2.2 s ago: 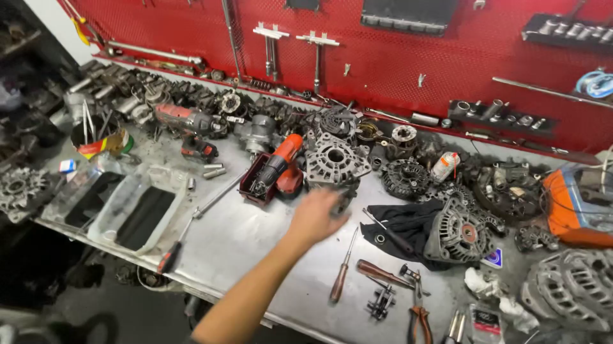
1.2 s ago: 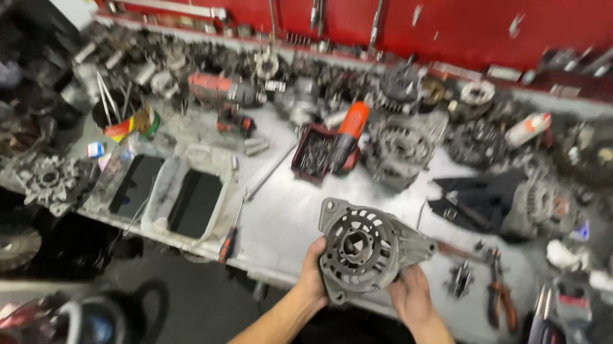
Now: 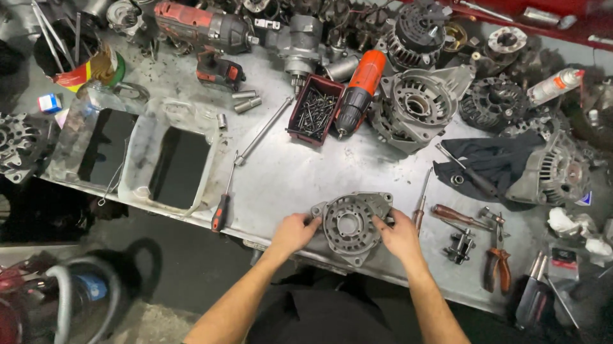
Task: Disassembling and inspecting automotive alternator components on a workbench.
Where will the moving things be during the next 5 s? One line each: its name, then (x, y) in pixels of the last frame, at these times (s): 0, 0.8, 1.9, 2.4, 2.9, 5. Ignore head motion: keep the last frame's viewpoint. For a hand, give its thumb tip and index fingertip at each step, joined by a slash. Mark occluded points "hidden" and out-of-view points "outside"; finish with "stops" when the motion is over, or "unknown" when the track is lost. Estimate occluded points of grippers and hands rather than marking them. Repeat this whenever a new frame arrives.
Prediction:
gray alternator end housing: (351, 226) (346, 238) (365, 230) (348, 231) stops
small pink and blue bearing box: (61, 118) (61, 118) (61, 118) (61, 118) (61, 118) (145, 236)
left hand: (319, 219)/(310, 223) (377, 135)/(339, 106) (365, 274)/(362, 258) unknown
right hand: (376, 219)/(384, 215) (386, 304)/(385, 296) unknown

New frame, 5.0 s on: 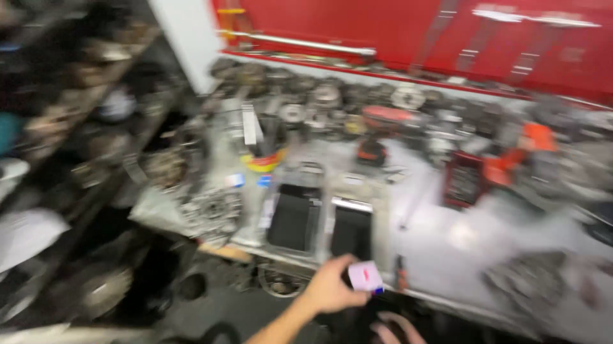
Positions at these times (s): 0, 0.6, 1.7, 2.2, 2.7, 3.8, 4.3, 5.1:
small pink and blue bearing box: (365, 277) outside (591, 273) (552, 180) stops
ball bearing with orange seal: hidden hidden (398, 312) (412, 306) (426, 299) (445, 297) (445, 298) (466, 321)
clear plastic bearing wrapper: hidden hidden (398, 312) (412, 306) (426, 299) (445, 297) (445, 298) (466, 321)
small black-handled screwdriver: hidden hidden hidden hidden outside (502, 335) outside outside
left hand: (365, 297)/(360, 271) (421, 334)/outside (402, 294)/(405, 305) unknown
right hand: (379, 327)/(383, 317) outside/(444, 333) (607, 312)/outside outside outside outside/(500, 326) outside/(567, 330) (521, 343)/(543, 336)

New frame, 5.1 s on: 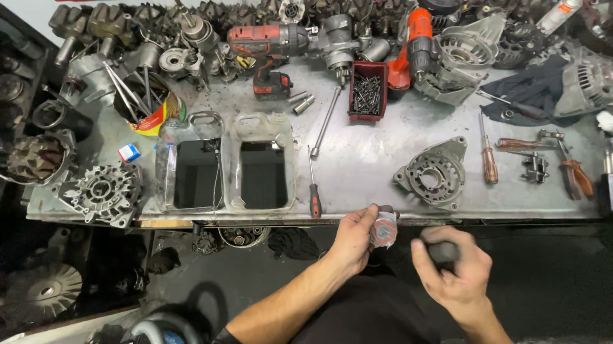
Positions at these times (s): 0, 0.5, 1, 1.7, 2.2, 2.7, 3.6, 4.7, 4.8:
ball bearing with orange seal: (383, 231) (382, 241) (383, 253) (380, 244) (378, 236) (373, 226) (364, 208) (368, 242) (367, 244)
clear plastic bearing wrapper: (383, 231) (383, 237) (380, 253) (376, 244) (372, 238) (368, 228) (360, 210) (363, 244) (362, 246)
small black-handled screwdriver: (441, 253) (394, 265) (388, 263) (380, 261) (394, 255) (396, 248) (399, 234) (394, 258) (392, 262)
left hand: (374, 206)/(389, 213) (378, 221)/(388, 229) (384, 236)/(387, 251) (385, 232)/(396, 235) (378, 209)/(386, 219) (395, 233)/(393, 252) (354, 182)/(373, 200) (371, 206)/(380, 223) (373, 209)/(379, 228)
right hand: (413, 242)/(430, 232) (398, 283)/(382, 247) (397, 288)/(396, 270) (378, 277)/(384, 263) (388, 264)/(377, 234) (391, 279)/(395, 266) (389, 234)/(387, 215) (384, 261)/(382, 251) (381, 266)/(380, 258)

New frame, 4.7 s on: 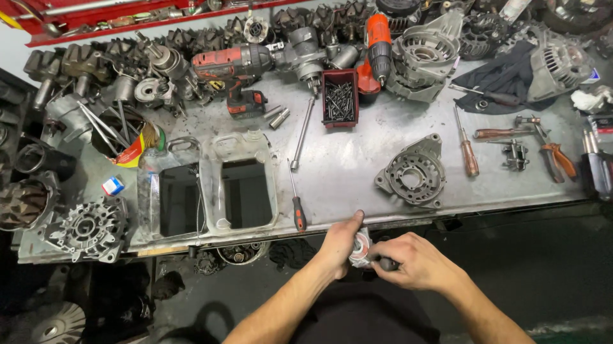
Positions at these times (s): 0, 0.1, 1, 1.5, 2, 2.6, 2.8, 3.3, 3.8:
ball bearing with orange seal: (359, 248) (359, 251) (378, 241) (419, 237) (590, 215) (453, 200) (434, 201) hidden hidden
clear plastic bearing wrapper: (359, 248) (359, 251) (377, 241) (405, 239) (439, 142) (484, 127) (500, 122) stops
small black-handled screwdriver: (384, 263) (382, 267) (398, 253) (453, 238) (592, 240) (477, 185) (450, 192) (475, 192) (477, 193)
left hand: (358, 213)/(369, 228) (360, 214)/(369, 232) (368, 221)/(377, 238) (404, 230)/(398, 228) (449, 134)/(444, 127) (466, 199)/(447, 171) (440, 214)/(431, 188) (410, 193)/(413, 181) (408, 192)/(411, 184)
right hand: (374, 267)/(371, 258) (372, 273)/(370, 265) (381, 255)/(382, 245) (436, 235)/(427, 234) (607, 219)/(592, 223) (462, 195)/(457, 200) (435, 204)/(431, 207) (458, 200)/(456, 202) (461, 200)/(458, 200)

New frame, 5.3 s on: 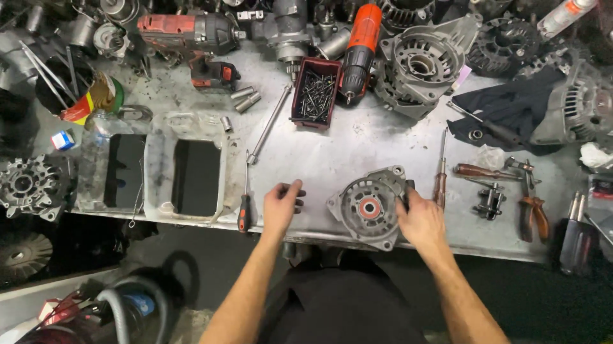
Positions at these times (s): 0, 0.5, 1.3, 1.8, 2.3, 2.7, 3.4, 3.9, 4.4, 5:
gray alternator end housing: (370, 206) (331, 259) (329, 262) (328, 260) (329, 260) (329, 260) (327, 258) (330, 260) stops
ball bearing with orange seal: (369, 207) (338, 263) (330, 268) (329, 268) (332, 267) (329, 267) (330, 266) (333, 268) stops
small black-handled screwdriver: (410, 191) (389, 198) stops
left hand: (304, 183)/(305, 191) (306, 215)/(354, 218) (305, 221)/(339, 227) (306, 221)/(342, 229) (307, 219)/(341, 227) (308, 218)/(342, 227) (307, 218)/(342, 226) (310, 220)/(343, 231) stops
right hand: (399, 199)/(411, 193) (355, 249)/(361, 230) (325, 286)/(325, 249) (322, 287)/(325, 249) (325, 289)/(323, 246) (329, 291)/(318, 255) (331, 286)/(321, 252) (331, 287)/(328, 250) (328, 288)/(333, 249) (337, 296)/(320, 260)

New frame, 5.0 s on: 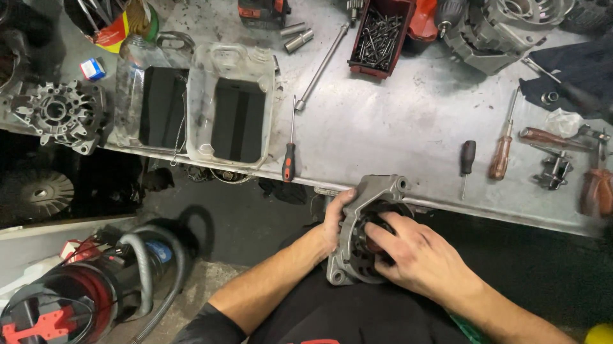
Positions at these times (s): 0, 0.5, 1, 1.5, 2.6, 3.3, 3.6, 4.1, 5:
left hand: (350, 190)/(382, 203) (351, 191)/(381, 203) (352, 191)/(379, 201) (350, 189)/(381, 204) (337, 190)/(384, 195) (345, 198)/(380, 204) stops
right hand: (380, 263)/(368, 226) (367, 252)/(379, 220) (362, 252)/(378, 232) (369, 254)/(373, 225) (394, 242)/(410, 202) (379, 244)/(415, 198) (365, 262)/(372, 225) (369, 267)/(361, 232) (387, 255)/(396, 214)

